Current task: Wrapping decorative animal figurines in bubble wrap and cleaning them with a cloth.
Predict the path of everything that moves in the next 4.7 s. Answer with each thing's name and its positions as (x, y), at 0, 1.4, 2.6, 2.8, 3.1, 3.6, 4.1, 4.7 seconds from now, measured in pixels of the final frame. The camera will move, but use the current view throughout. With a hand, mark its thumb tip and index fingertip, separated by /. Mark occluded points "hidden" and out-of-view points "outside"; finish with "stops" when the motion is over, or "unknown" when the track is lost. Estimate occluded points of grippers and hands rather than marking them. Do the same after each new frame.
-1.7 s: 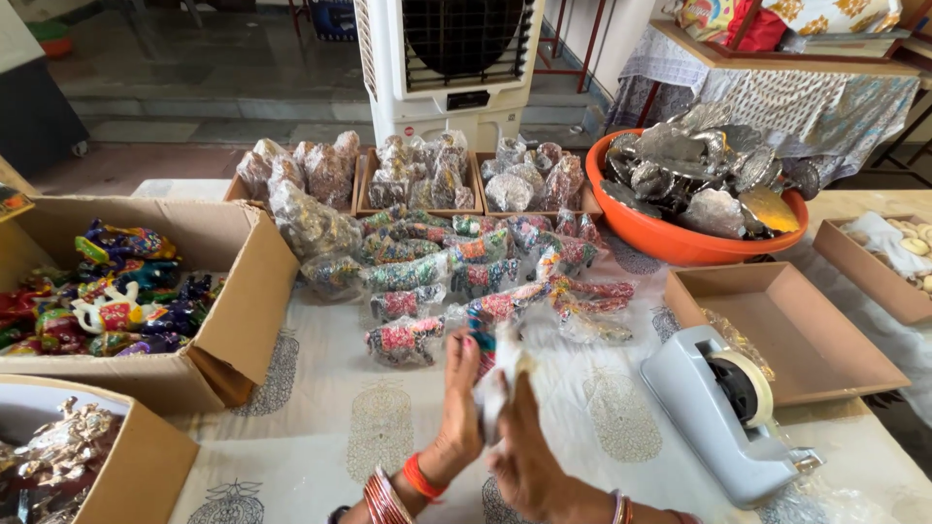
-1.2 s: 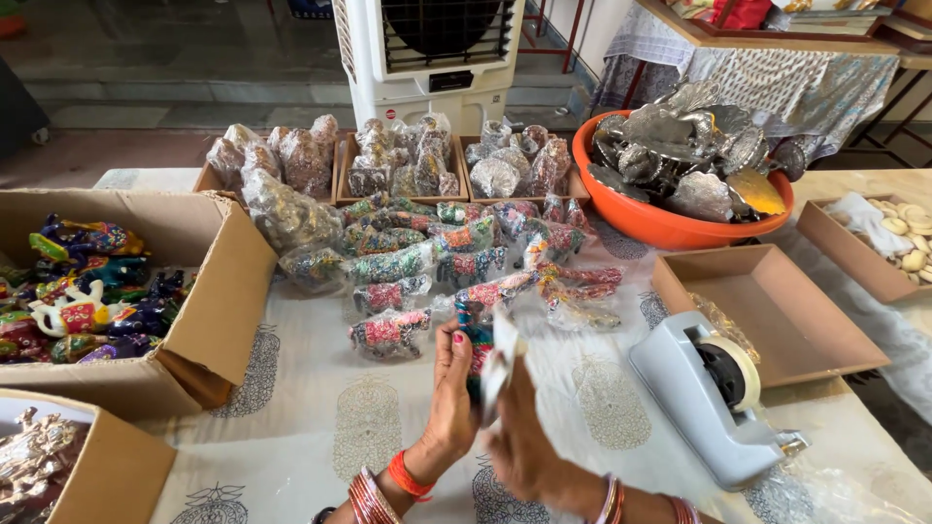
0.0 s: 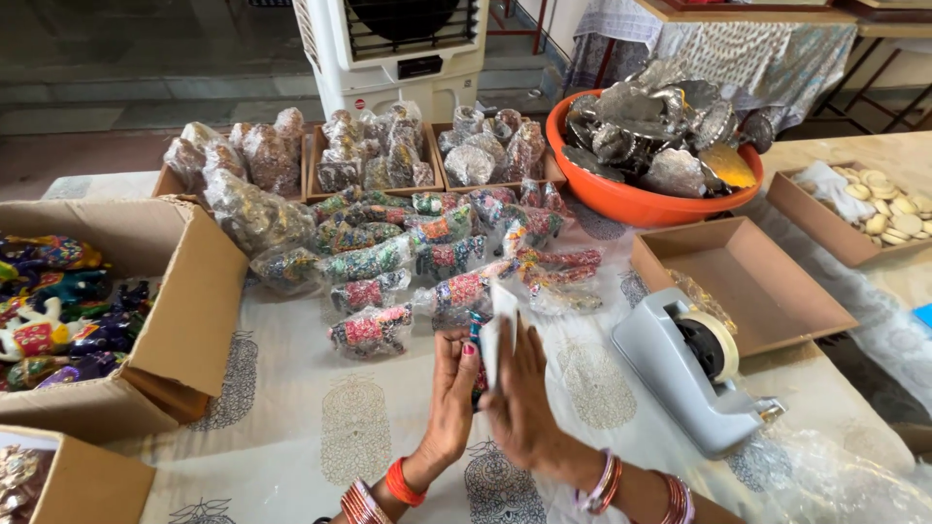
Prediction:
teal painted animal figurine: (478, 361) (479, 364) (465, 374) (454, 331) (466, 372) (461, 368) (459, 363) (455, 364)
white cleaning cloth: (499, 332) (487, 342) (491, 342) (473, 367) (499, 336) (479, 375) (481, 373) (483, 367)
left hand: (467, 348)/(472, 337) (473, 368)/(468, 345) (455, 350)/(458, 340) (446, 351)/(446, 337) (452, 344)/(454, 335) (444, 349)/(445, 334) (443, 347)/(444, 332) (468, 355)/(467, 345)
right hand: (483, 412)/(493, 333) (486, 389)/(492, 348) (482, 428)/(488, 345) (457, 484)/(453, 393) (478, 423)/(491, 339) (469, 443)/(469, 373) (468, 450)/(468, 376) (471, 467)/(476, 378)

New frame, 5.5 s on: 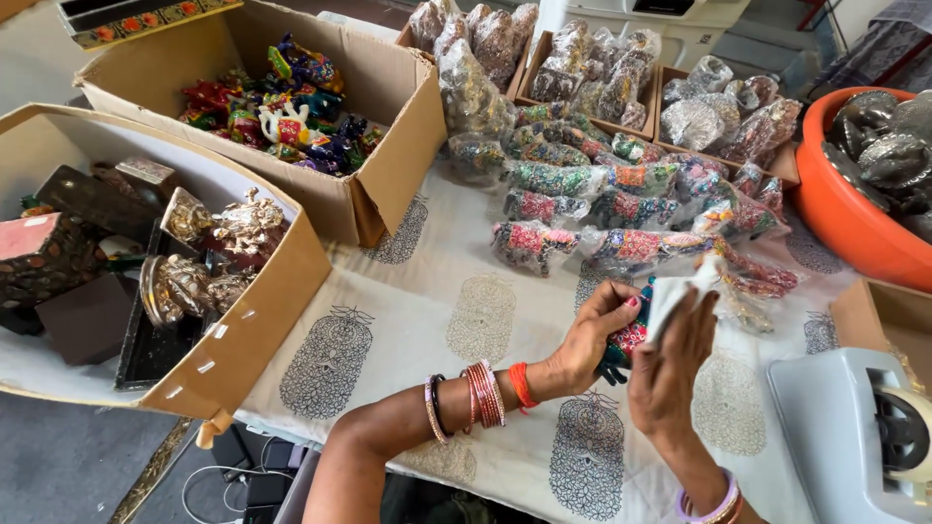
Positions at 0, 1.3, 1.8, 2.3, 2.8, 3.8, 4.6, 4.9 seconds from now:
teal painted animal figurine: (626, 335) (623, 323) (620, 336) (610, 332) (609, 327) (610, 319) (614, 317) (618, 317)
white cleaning cloth: (674, 298) (652, 328) (654, 347) (684, 315) (651, 310) (661, 343) (639, 330) (643, 334)
left hand: (628, 301)/(634, 298) (619, 281)/(621, 285) (626, 291)/(638, 299) (620, 288)/(632, 291) (626, 282)/(637, 291) (617, 273)/(630, 274) (617, 277)/(610, 261) (624, 281)/(614, 260)
right hand: (630, 358)/(675, 300) (639, 369)/(671, 314) (653, 364)/(653, 309) (696, 355)/(717, 323) (658, 346)/(663, 312) (699, 326)/(678, 289) (654, 352)/(651, 330) (661, 357)/(644, 327)

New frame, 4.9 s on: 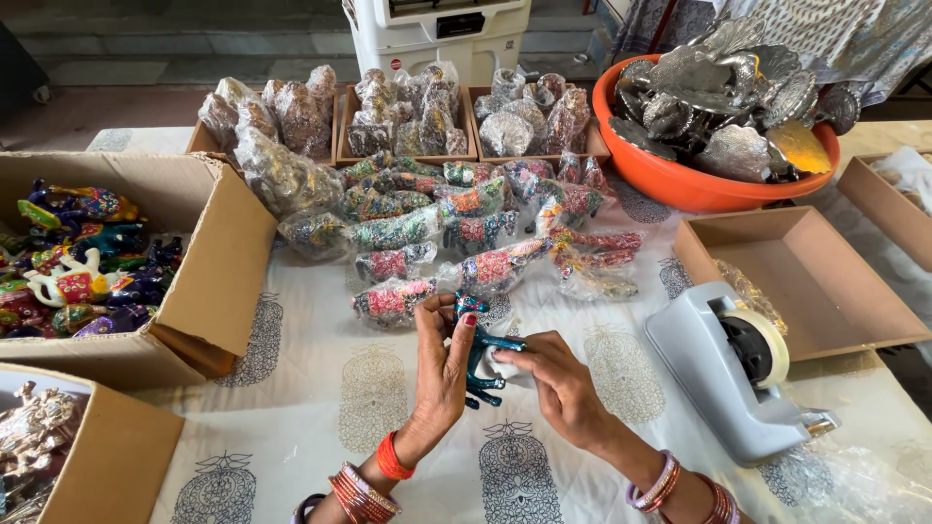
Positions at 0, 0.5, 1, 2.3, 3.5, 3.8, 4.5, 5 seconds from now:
white cleaning cloth: (508, 358) (505, 348) (499, 376) (516, 396) (522, 375) (520, 347) (502, 364) (518, 358)
left hand: (467, 318)/(455, 300) (465, 316)/(473, 310) (441, 314)/(452, 306) (459, 314)/(479, 307) (434, 310)/(452, 312) (434, 314)/(433, 306) (438, 316)/(438, 310) (439, 317)/(438, 311)
right hand: (534, 371)/(503, 353) (531, 365)/(507, 348) (508, 378)/(502, 365) (499, 383)/(502, 374) (518, 377)/(508, 355) (522, 382)/(505, 371) (505, 395)/(497, 389) (519, 375)/(508, 371)

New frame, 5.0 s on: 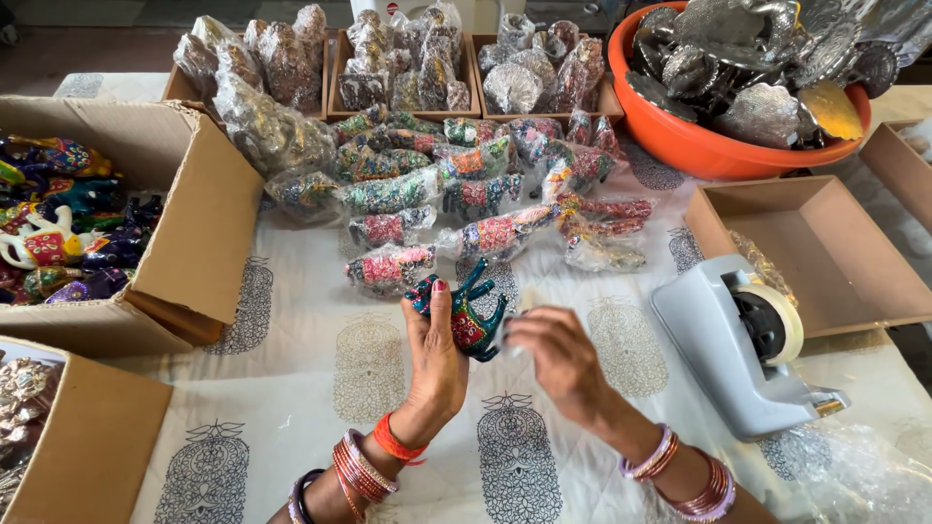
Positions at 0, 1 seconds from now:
white cleaning cloth: (517, 335) (525, 308)
right hand: (518, 353)/(507, 349) (531, 329)/(520, 324)

